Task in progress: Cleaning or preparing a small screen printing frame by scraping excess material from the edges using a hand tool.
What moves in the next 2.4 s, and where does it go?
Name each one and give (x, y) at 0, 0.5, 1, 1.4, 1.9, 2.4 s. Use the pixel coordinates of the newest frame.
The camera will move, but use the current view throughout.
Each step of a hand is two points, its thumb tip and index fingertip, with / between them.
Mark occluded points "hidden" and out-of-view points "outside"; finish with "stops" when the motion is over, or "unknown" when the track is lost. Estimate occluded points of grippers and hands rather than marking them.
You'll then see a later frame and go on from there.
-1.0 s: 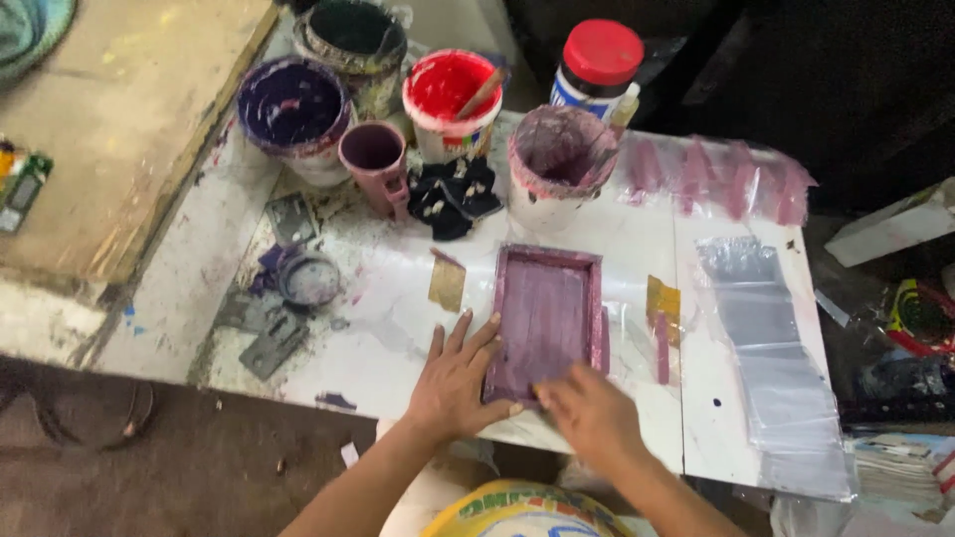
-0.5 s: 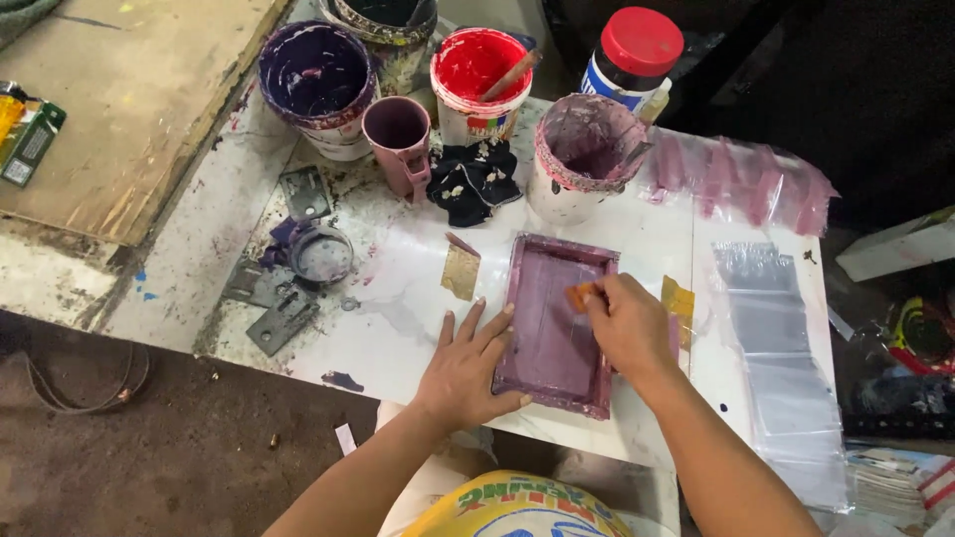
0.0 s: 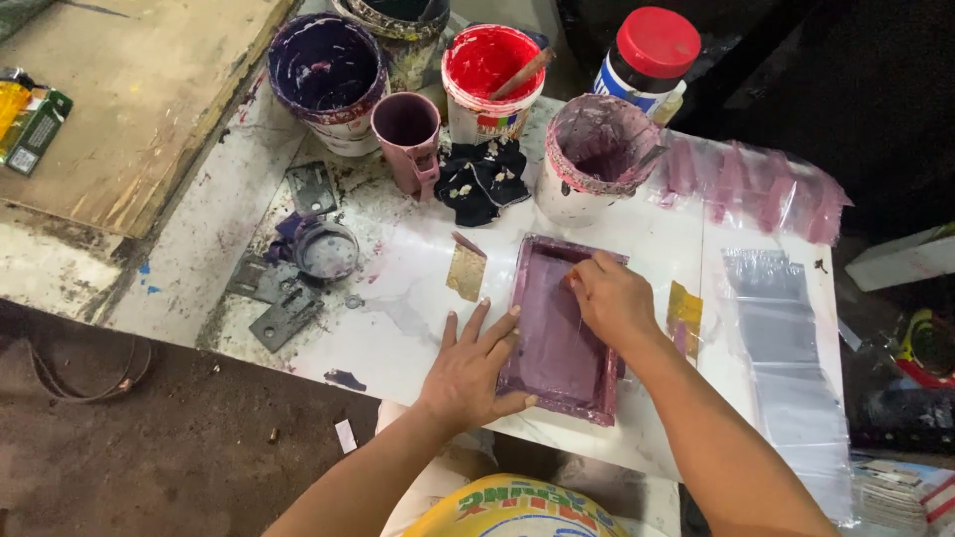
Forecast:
small orange-brown scraper: (573, 280) (571, 282) (576, 275) (567, 259) (551, 296) (550, 398)
right hand: (573, 276)/(580, 275) (572, 274)/(579, 280) (580, 277)/(588, 278) (577, 265)/(571, 261) (557, 301)/(559, 301) (564, 396)/(564, 403)

